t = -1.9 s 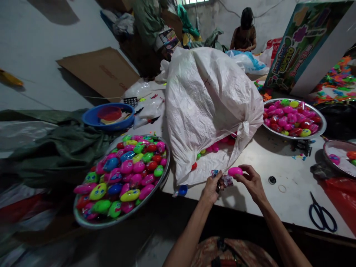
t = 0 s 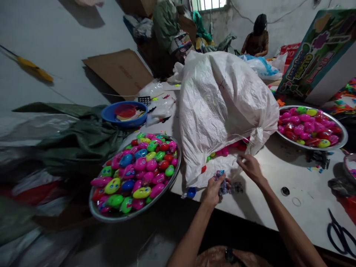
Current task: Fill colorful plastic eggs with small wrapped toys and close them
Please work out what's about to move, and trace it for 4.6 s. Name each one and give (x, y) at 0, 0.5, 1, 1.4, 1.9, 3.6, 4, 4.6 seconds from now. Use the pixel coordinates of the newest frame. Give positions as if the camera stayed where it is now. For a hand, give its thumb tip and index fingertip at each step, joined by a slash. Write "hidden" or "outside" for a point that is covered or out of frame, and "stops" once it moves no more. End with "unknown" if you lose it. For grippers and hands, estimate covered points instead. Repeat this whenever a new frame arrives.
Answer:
stack of small printed wrappers: (220, 177) (220, 179) (225, 180) (226, 181) (229, 182) (242, 191) (216, 191) (210, 183)
pink plastic egg: hidden (239, 171) (245, 176) (247, 176) (250, 177) (252, 193) hidden hidden
red plastic egg: (204, 169) (204, 169) (204, 169) (204, 169) (204, 169) (204, 169) (204, 169) (228, 175)
left hand: (226, 174)/(226, 177) (231, 180)/(227, 181) (232, 176)/(229, 182) (232, 176)/(232, 184) (234, 176)/(234, 184) (257, 196)/(254, 196) (219, 180)/(222, 181) (218, 180)/(214, 182)
right hand: (242, 163)/(242, 161) (236, 171)/(236, 167) (248, 174)/(247, 172) (246, 178)/(248, 172) (253, 179)/(255, 175) (253, 197)/(255, 185) (278, 218)/(275, 205) (226, 175)/(228, 175)

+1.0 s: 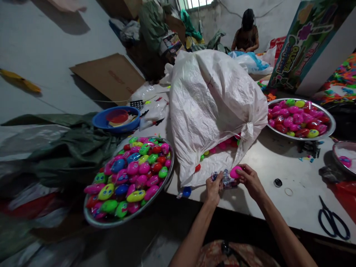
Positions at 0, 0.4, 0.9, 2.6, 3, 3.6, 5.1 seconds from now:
stack of small printed wrappers: (217, 177) (218, 178) (221, 179) (234, 187) (209, 188) (203, 181) (223, 180)
pink plastic egg: (236, 172) (237, 172) (241, 172) (243, 187) hidden hidden hidden
red plastic egg: (198, 168) (198, 168) (198, 168) (198, 168) (198, 168) (220, 172) (234, 179)
left hand: (224, 173)/(222, 179) (224, 173)/(224, 180) (226, 173)/(227, 180) (248, 190)/(246, 191) (211, 177)/(214, 178) (211, 178)/(207, 180) (232, 177)/(232, 177)
right hand: (238, 170)/(238, 168) (236, 174)/(239, 168) (243, 174)/(245, 170) (244, 192)/(246, 179) (270, 210)/(267, 198) (218, 172)/(220, 173) (235, 184)/(237, 179)

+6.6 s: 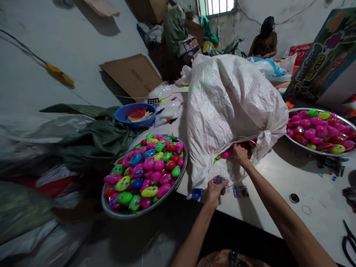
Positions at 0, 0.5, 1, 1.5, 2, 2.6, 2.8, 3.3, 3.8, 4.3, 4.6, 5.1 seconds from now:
stack of small printed wrappers: (219, 182) (227, 183) (226, 182) (234, 184) (245, 190) (222, 184) (217, 181) (223, 179) (223, 181) (225, 182) (230, 183) (242, 187)
pink plastic egg: hidden (244, 177) (246, 180) (248, 185) (254, 187) hidden hidden hidden hidden hidden hidden hidden
pink plastic egg: (225, 155) (225, 155) (225, 155) (225, 155) (225, 155) (225, 155) (228, 161) (237, 181) (246, 178) (240, 180) (241, 182) (250, 186)
left hand: (229, 180)/(225, 181) (238, 184)/(235, 184) (232, 176)/(231, 185) (244, 181)/(244, 180) (257, 189)/(254, 191) (227, 177)/(226, 178) (226, 178)/(221, 180) (232, 176)/(229, 177) (231, 176)/(229, 182) (232, 176)/(231, 182) (240, 180)/(238, 177) (254, 189)/(251, 189)
right hand: (232, 154)/(232, 149) (243, 177)/(246, 176) (246, 182)/(250, 178) (250, 191)/(253, 187) (257, 195)/(258, 185) (274, 198)/(272, 190) (224, 155)/(224, 151) (239, 178)/(239, 177) (249, 180)/(250, 178) (242, 186)/(246, 179) (246, 189)/(249, 184) (252, 192)/(255, 182)

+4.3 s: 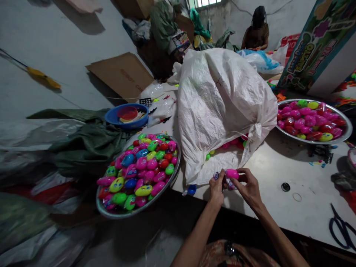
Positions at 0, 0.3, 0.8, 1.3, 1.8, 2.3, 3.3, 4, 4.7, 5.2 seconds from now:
stack of small printed wrappers: (217, 177) (221, 178) (234, 181) (221, 180) (209, 176) (217, 177) (233, 176) (246, 186) (205, 179) (218, 177)
pink plastic egg: (232, 174) (233, 176) (242, 179) hidden hidden hidden hidden hidden hidden hidden
pink plastic egg: hidden hidden hidden hidden (225, 151) (235, 176) (243, 176) (345, 251) hidden hidden
red plastic egg: hidden hidden hidden hidden hidden hidden hidden hidden (226, 155) (235, 173)
left hand: (223, 170)/(223, 177) (231, 174)/(230, 172) (245, 181)/(242, 182) (224, 171)/(225, 171) (217, 173)/(213, 175) (226, 173)/(224, 175) (244, 176)/(240, 176) (252, 181)/(252, 179) (214, 174)/(210, 176) (228, 173)/(225, 174)
right hand: (233, 179)/(236, 173) (237, 182)/(240, 177) (243, 185)/(246, 175) (284, 203)/(282, 192) (224, 153)/(226, 151) (235, 175)/(237, 172) (245, 182)/(248, 178) (342, 259)/(340, 242) (225, 158)/(225, 155) (236, 173)/(237, 170)

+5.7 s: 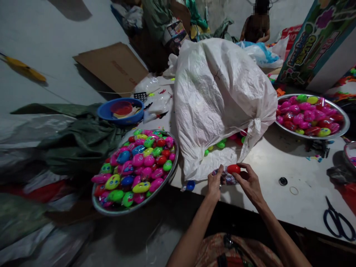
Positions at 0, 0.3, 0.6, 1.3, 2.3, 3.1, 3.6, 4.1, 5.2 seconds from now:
stack of small printed wrappers: (217, 174) (220, 173) (226, 175) (219, 176) (219, 175) (228, 179) (229, 175) (235, 177) (243, 196)
green plastic egg: (221, 145) (221, 145) (221, 145) (221, 145) (240, 173) (243, 177) (244, 176) (248, 177) (254, 182)
left hand: (223, 166)/(223, 174) (230, 169)/(229, 167) (236, 172)/(235, 173) (222, 169)/(222, 167) (230, 173)/(227, 178) (226, 166)/(228, 176) (237, 171)/(237, 174) (246, 175)/(245, 176) (251, 184)/(250, 182)
right hand: (235, 173)/(237, 166) (236, 178)/(239, 173) (239, 181)/(241, 176) (300, 208)/(300, 197) (242, 173)/(240, 170) (246, 181)/(246, 173) (247, 182)/(249, 174) (250, 185)/(252, 179) (251, 190)/(256, 172)

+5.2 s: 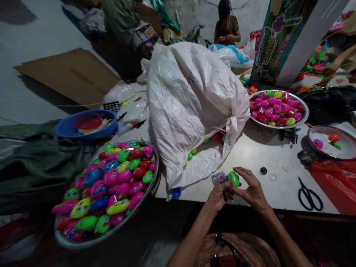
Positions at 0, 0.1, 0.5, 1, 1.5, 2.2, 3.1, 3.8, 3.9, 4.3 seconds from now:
stack of small printed wrappers: (226, 194) (226, 194) (212, 181) (198, 179) (198, 174) (201, 174) (201, 175) (203, 175) (203, 175) (213, 172)
green plastic egg: hidden hidden hidden hidden (218, 165) (224, 169) (220, 173) (221, 177) (222, 177) (227, 176)
left hand: (232, 181)/(232, 179) (233, 185)/(234, 183) (214, 171)/(216, 169) (203, 172)/(203, 174) (205, 172)/(204, 173) (210, 169)/(209, 174) (205, 168)/(208, 173) (208, 168)/(209, 171) (208, 168)/(209, 171) (220, 168)/(219, 168)
right hand: (233, 187)/(235, 168) (232, 189)/(232, 168) (287, 217)/(282, 202) (224, 141)/(221, 137) (216, 164)/(217, 159) (224, 170)/(226, 163) (223, 178)/(225, 171) (224, 181)/(226, 176) (226, 180)/(227, 175) unknown

